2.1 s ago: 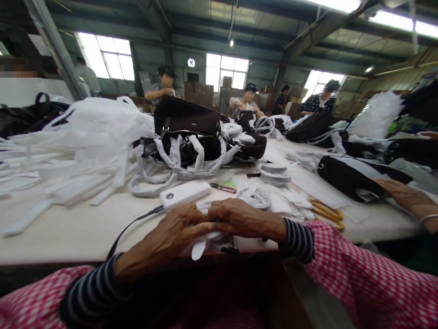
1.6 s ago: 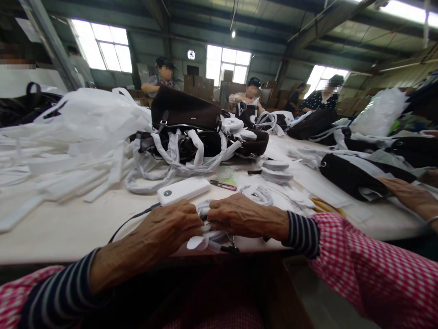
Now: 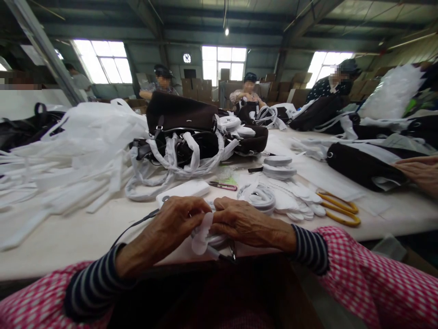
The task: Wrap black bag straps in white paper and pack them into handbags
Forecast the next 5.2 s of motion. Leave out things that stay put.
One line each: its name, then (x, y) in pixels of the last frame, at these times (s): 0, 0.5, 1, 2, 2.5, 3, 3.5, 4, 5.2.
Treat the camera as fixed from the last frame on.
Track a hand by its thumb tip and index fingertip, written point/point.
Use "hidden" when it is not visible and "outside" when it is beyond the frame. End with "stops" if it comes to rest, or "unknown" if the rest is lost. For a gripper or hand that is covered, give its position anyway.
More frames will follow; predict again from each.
left hand: (208, 215)/(210, 218) (195, 223)/(208, 222) (206, 221)/(212, 223) (203, 220)/(208, 227) (203, 220)/(204, 229) (207, 222)/(205, 230) (207, 219)/(205, 226) (198, 242)/(207, 224) (199, 223)/(201, 232)
right hand: (210, 230)/(213, 232) (209, 230)/(214, 235) (210, 231)/(214, 233) (210, 231)/(214, 231) (213, 231)/(216, 225) (212, 232)/(213, 223) (211, 231)/(206, 225) (212, 232)/(205, 230) (213, 217)/(214, 219)

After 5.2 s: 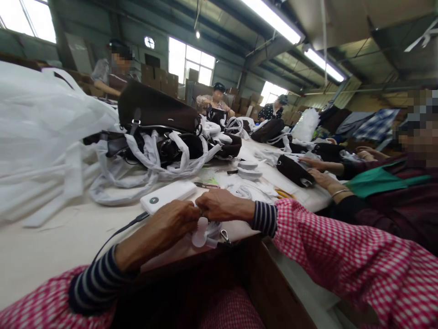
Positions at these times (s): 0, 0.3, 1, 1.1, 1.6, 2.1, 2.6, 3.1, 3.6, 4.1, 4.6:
coiled strap wrapped in white paper: (206, 228) (205, 224) (206, 225) (205, 224) (206, 231) (209, 228) (208, 223) (203, 220) (200, 220) stops
left hand: (196, 219)/(196, 227) (193, 221)/(190, 231) (196, 222)/(190, 233) (195, 222)/(189, 232) (196, 222)/(192, 232) (198, 225)/(196, 230) (200, 239)/(206, 239) (193, 239)/(201, 241) (181, 228)/(194, 227) (175, 228)/(188, 227) (180, 230)/(191, 224)
right hand: (205, 213)/(206, 215) (209, 220)/(208, 223) (204, 223)/(207, 221) (204, 224)/(210, 222) (205, 218)/(209, 217) (211, 219)/(207, 219) (220, 230)/(209, 223) (214, 235)/(202, 237) (213, 238)/(205, 243) (210, 229)/(196, 220) (208, 235)/(197, 236)

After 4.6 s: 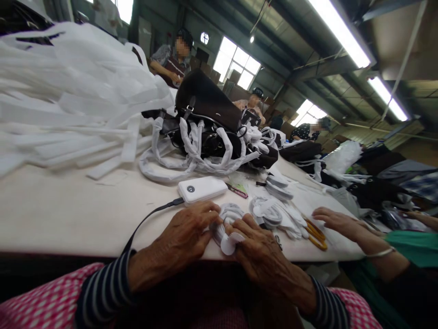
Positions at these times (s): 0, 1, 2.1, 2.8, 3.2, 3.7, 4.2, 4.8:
coiled strap wrapped in white paper: (228, 227) (246, 207) (240, 205) (239, 207) (240, 208) (238, 210) (239, 208) (235, 206)
left hand: (209, 229)/(222, 226) (239, 210)/(240, 204) (238, 212)/(240, 200) (232, 218)/(237, 210) (239, 218)/(238, 211) (240, 228)/(236, 217) (243, 224)/(237, 206) (240, 221)/(234, 209)
right hand: (236, 245)/(225, 242) (250, 202)/(242, 199) (244, 210)/(242, 204) (243, 219)/(237, 206) (246, 219)/(239, 210) (247, 225)/(242, 215) (252, 221)/(242, 212) (246, 218)/(242, 209)

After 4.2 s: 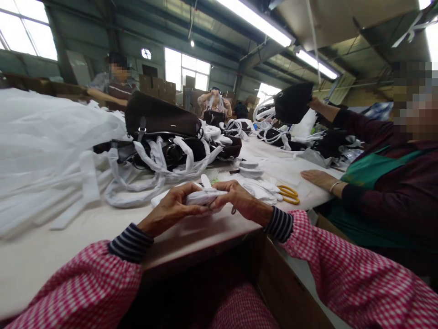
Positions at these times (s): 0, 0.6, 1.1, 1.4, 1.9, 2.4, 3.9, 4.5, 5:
left hand: (209, 210)/(205, 198) (207, 209)/(204, 202) (204, 210)/(201, 202) (205, 206)/(203, 199) (208, 204)/(207, 197) (206, 207)/(203, 201) (206, 201)/(203, 199) stops
right hand: (215, 205)/(208, 201) (212, 205)/(209, 199) (205, 205)/(208, 199) (208, 205)/(207, 198) (208, 208)/(207, 197) (212, 206)/(208, 200) (215, 193)/(215, 186) (206, 205)/(207, 202) (205, 204)/(205, 205)

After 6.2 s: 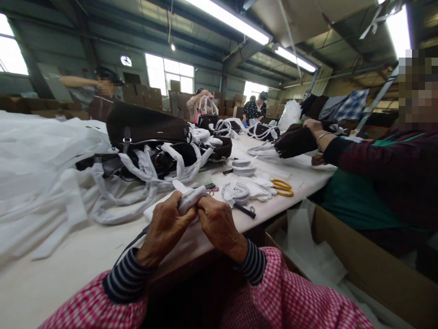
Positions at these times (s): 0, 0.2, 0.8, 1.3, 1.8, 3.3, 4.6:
coiled strap wrapped in white paper: (192, 200) (190, 201) (198, 204) (213, 213) (202, 212) (230, 177) hidden
left hand: (194, 207)/(185, 209) (194, 208)/(184, 209) (190, 208)/(187, 213) (198, 223)/(204, 223) (193, 251)/(203, 227) (117, 229)/(121, 225) (134, 207)/(135, 212)
right hand: (201, 208)/(198, 214) (199, 211)/(198, 217) (202, 213)/(197, 217) (234, 219)/(230, 222) (215, 204)/(204, 200) (220, 185)/(220, 166) unknown

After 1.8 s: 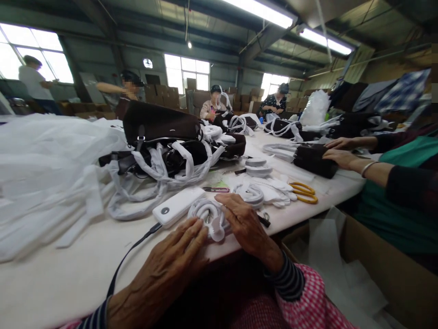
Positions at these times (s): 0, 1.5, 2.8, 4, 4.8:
coiled strap wrapped in white paper: (208, 218) (243, 179) hidden (247, 184) (247, 184)
black handbag with white-wrapped handles: (161, 123) (161, 123) hidden (87, 256) (98, 246)
left hand: (198, 258)/(210, 233) (124, 228)/(130, 222) (146, 204)/(146, 208) (15, 244)/(47, 214) (145, 166)/(144, 161)
right hand: (224, 208)/(212, 203) (231, 187)/(232, 166) unknown

